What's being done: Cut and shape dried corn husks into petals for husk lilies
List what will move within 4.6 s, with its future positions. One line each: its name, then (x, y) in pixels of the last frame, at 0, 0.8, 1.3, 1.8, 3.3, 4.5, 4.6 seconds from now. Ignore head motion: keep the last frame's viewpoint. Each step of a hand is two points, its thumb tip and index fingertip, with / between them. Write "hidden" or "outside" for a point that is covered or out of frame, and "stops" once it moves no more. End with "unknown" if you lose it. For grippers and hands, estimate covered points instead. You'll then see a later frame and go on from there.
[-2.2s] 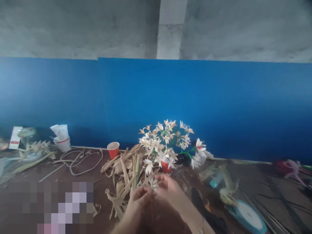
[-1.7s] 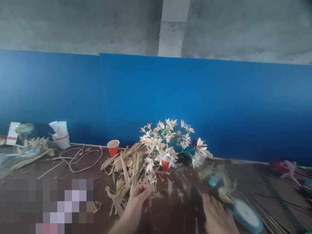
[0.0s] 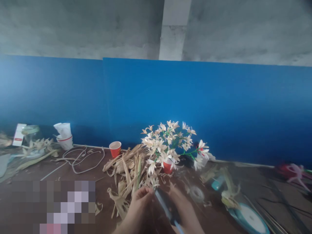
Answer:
black hot glue gun: (168, 207) (168, 207) (188, 202) (202, 206) (207, 207) stops
right hand: (169, 211)/(167, 206) (169, 208)/(167, 205) (195, 207)/(188, 195) (209, 222)/(198, 203) (158, 193)/(156, 197) (157, 194)/(155, 199) (158, 197)/(155, 199)

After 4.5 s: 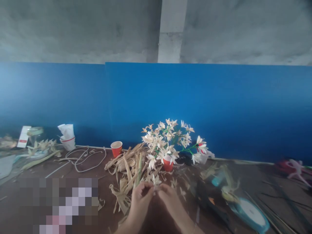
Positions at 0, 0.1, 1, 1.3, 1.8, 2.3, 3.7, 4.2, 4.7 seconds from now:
small corn husk lily: (156, 181) (156, 181) (154, 180) (155, 181) (159, 185) (148, 177) (157, 184) stops
left hand: (156, 187)/(154, 189) (156, 187)/(154, 189) (154, 185)/(152, 189) (155, 187)/(154, 189) (155, 191)/(157, 192) (147, 181)/(146, 184) (157, 189)/(153, 189) stops
right hand: (158, 191)/(156, 195) (159, 193)/(157, 195) (161, 190)/(158, 194) (162, 192)/(157, 194) (162, 193)/(160, 195) (164, 190)/(161, 190) (164, 186)/(158, 186) stops

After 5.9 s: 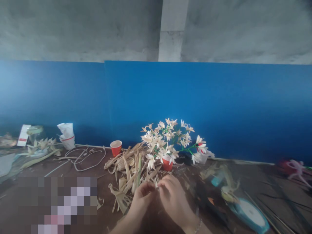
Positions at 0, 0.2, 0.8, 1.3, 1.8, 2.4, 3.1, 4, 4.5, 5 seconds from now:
left hand: (158, 190)/(155, 189) (159, 192)/(155, 191) (159, 189)/(156, 193) (156, 187)/(153, 190) (154, 190)/(153, 194) (153, 193)/(154, 200) (154, 192)/(154, 195) (153, 187)/(152, 189) (155, 190)/(152, 194) (157, 191)/(153, 197)
right hand: (164, 188)/(159, 189) (164, 189)/(159, 190) (163, 189)/(158, 190) (162, 180)/(165, 191) (157, 189)/(159, 197) (159, 186)/(161, 193) (161, 182)/(162, 192) (153, 194)/(148, 193) (157, 188)/(157, 195) (155, 189)/(154, 199)

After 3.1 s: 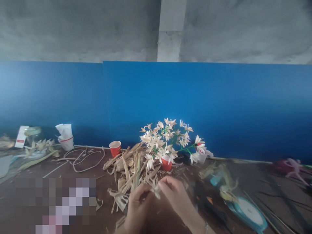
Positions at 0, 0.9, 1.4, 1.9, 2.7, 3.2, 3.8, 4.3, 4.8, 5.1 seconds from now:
small corn husk lily: (156, 189) (152, 181) (153, 184) (155, 186) (161, 188) (165, 187) (175, 186) stops
left hand: (153, 192)/(153, 195) (152, 187)/(151, 190) (154, 190)/(151, 194) (156, 191)/(152, 198) (158, 189)/(153, 194) (161, 191)/(161, 193) (161, 186)/(165, 189) (150, 187)/(149, 189) (130, 175)/(129, 181) (120, 176)/(121, 184)
right hand: (160, 182)/(161, 192) (152, 194)/(147, 194) (156, 188)/(156, 195) (154, 189)/(153, 199) (140, 196)/(139, 201) (142, 220)/(141, 208) (147, 209)/(144, 206) (151, 204)/(145, 197) (156, 196)/(157, 179) (154, 201)/(148, 188)

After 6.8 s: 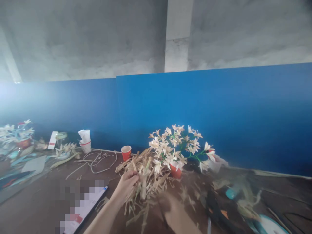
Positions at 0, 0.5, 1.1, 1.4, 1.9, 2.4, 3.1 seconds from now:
left hand: (139, 178)/(140, 180) (148, 183)/(144, 185) (149, 188)/(146, 190) (149, 188)/(145, 189) (141, 178)/(141, 180) (124, 165)/(125, 165) (131, 166)/(130, 168)

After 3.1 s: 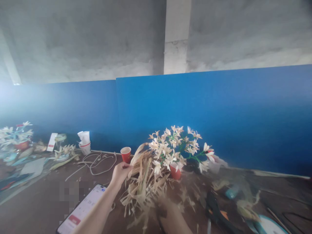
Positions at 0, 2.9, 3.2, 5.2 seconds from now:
scissors: (161, 211) hidden hidden (247, 178)
long pale corn husk piece: hidden hidden (147, 212) (154, 191)
left hand: (131, 167)/(130, 169) (181, 185)/(186, 173) (161, 166)/(167, 163) (148, 204)/(152, 208)
right hand: (157, 215)/(153, 209) (161, 223)/(155, 208) (161, 223)/(154, 208) (244, 195)/(221, 182)

